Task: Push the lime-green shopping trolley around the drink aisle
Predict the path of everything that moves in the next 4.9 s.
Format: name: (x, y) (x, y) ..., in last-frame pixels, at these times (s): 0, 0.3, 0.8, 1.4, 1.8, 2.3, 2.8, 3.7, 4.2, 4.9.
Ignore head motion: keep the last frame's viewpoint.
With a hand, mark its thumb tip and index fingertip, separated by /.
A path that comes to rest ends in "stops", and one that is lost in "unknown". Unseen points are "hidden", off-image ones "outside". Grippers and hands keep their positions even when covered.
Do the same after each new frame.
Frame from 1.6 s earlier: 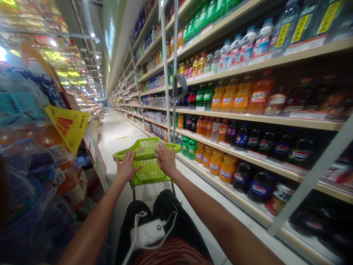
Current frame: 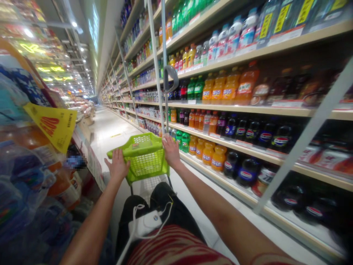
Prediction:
lime-green shopping trolley: (145, 156) (143, 158) (142, 160) (141, 158) (141, 158) (140, 157) (141, 158) (136, 158) (134, 158) (128, 160)
crumpled white wipe: (166, 137) (159, 138) (152, 142) (143, 146) (152, 142) (155, 138) (147, 139) (148, 141) (150, 137) (127, 145)
left hand: (129, 160)/(123, 149) (128, 159)/(122, 150) (126, 157)/(121, 151) (125, 155)/(123, 152) (125, 155)/(122, 153) (123, 156)/(120, 151) (121, 158)/(116, 151) (115, 159)/(112, 152) (119, 161)/(114, 152) (124, 167)/(121, 153)
right hand: (167, 149)/(161, 141) (161, 150)/(155, 142) (162, 151)/(156, 143) (150, 156)/(141, 149) (156, 152)/(149, 144) (156, 151)/(150, 143) (150, 152)/(143, 145) (152, 152)/(145, 145) (153, 147)/(147, 140) (136, 156)/(126, 150)

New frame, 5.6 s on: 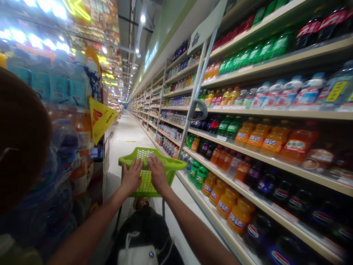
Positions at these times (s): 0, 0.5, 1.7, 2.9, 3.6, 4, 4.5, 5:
lime-green shopping trolley: (146, 172) (149, 172) (155, 171) (155, 170) (152, 172) stops
crumpled white wipe: (152, 155) (158, 158) (176, 158) (174, 157) (174, 157) (163, 154) (161, 154) (159, 154)
left hand: (138, 175)/(143, 162) (145, 177)/(149, 162) (149, 174)/(153, 161) (141, 171)/(141, 156) (135, 170)/(135, 156) (135, 170)/(136, 155) (133, 168)/(133, 155) (129, 169)/(131, 155)
right hand: (154, 170)/(147, 161) (161, 172)/(154, 162) (175, 169)/(171, 160) (173, 169)/(169, 160) (173, 168)/(168, 157) (163, 168)/(157, 158) (162, 167)/(156, 157) (160, 166)/(154, 157)

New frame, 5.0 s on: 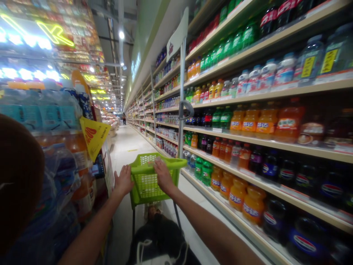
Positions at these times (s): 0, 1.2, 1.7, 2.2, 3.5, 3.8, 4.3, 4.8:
lime-green shopping trolley: (151, 178) (152, 173) (155, 171) (152, 170) (152, 175) stops
crumpled white wipe: (157, 160) (161, 157) (156, 157) (159, 156) (178, 160) (169, 164) (171, 165) (165, 166)
left hand: (131, 181)/(130, 166) (140, 181)/(140, 164) (149, 178)/(148, 164) (153, 179)/(150, 164) (162, 184)/(162, 170) (160, 186)/(161, 172) (153, 188)/(155, 175) (149, 189)/(148, 176)
right hand: (160, 172)/(152, 164) (165, 166)/(158, 158) (159, 167)/(152, 161) (163, 166)/(156, 159) (178, 169)/(173, 164) (171, 172)/(167, 169) (172, 172)/(167, 169) (166, 175)/(161, 169)

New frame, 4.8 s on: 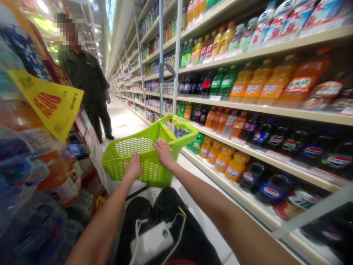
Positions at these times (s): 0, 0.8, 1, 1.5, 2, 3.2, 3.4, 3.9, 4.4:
lime-green shopping trolley: (145, 154) (149, 152) (149, 150) (150, 148) (150, 148) stops
crumpled white wipe: (158, 141) (158, 149) (143, 153) (121, 157) (122, 155) (153, 147) (151, 147) (176, 143) (179, 149)
left hand: (142, 167)/(140, 153) (156, 151)/(156, 146) (143, 155)/(144, 150) (120, 161)/(122, 155) (119, 161)/(120, 155) (151, 151)/(153, 146) (151, 151)/(152, 145) (178, 153)/(176, 140) (181, 157)/(182, 155)
right hand: (160, 150)/(154, 144) (166, 151)/(163, 144) (166, 152)/(163, 145) (154, 158)/(149, 150) (153, 159)/(150, 150) (168, 157)/(165, 148) (170, 157)/(167, 148) (179, 146)/(178, 140) (176, 166)/(175, 152)

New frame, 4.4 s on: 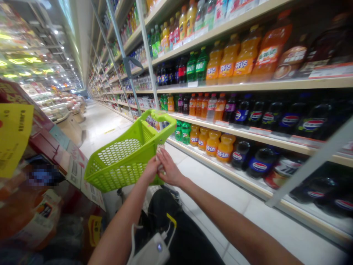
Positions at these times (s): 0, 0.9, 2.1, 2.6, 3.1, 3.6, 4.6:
crumpled white wipe: (160, 151) (160, 153) (151, 159) (145, 159) (131, 151) (133, 168) (95, 183)
left hand: (164, 159)/(164, 156) (131, 170)/(124, 157) (128, 176)/(123, 161) (122, 180)/(117, 165) (123, 181)/(118, 166) (120, 183)/(116, 166) unknown
right hand: (160, 170)/(156, 154) (163, 161)/(158, 156) (154, 167)/(147, 163) (147, 168)/(141, 165) (136, 162)/(129, 159) (137, 178)/(131, 176) (103, 193)/(97, 193)

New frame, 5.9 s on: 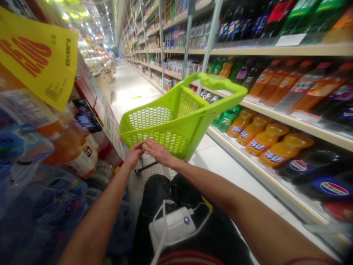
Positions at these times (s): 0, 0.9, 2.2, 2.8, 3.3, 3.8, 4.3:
left hand: (144, 150)/(146, 141) (141, 148)/(142, 147) (142, 146)/(144, 145) (136, 147)/(136, 143) (147, 153)/(147, 142) (160, 152)/(163, 139) (169, 147)/(173, 133)
right hand: (147, 151)/(142, 147) (146, 146)/(140, 143) (141, 159)/(133, 145) (148, 140)/(141, 138) (158, 144)/(151, 140) (173, 149)/(167, 145) (185, 146)/(179, 141)

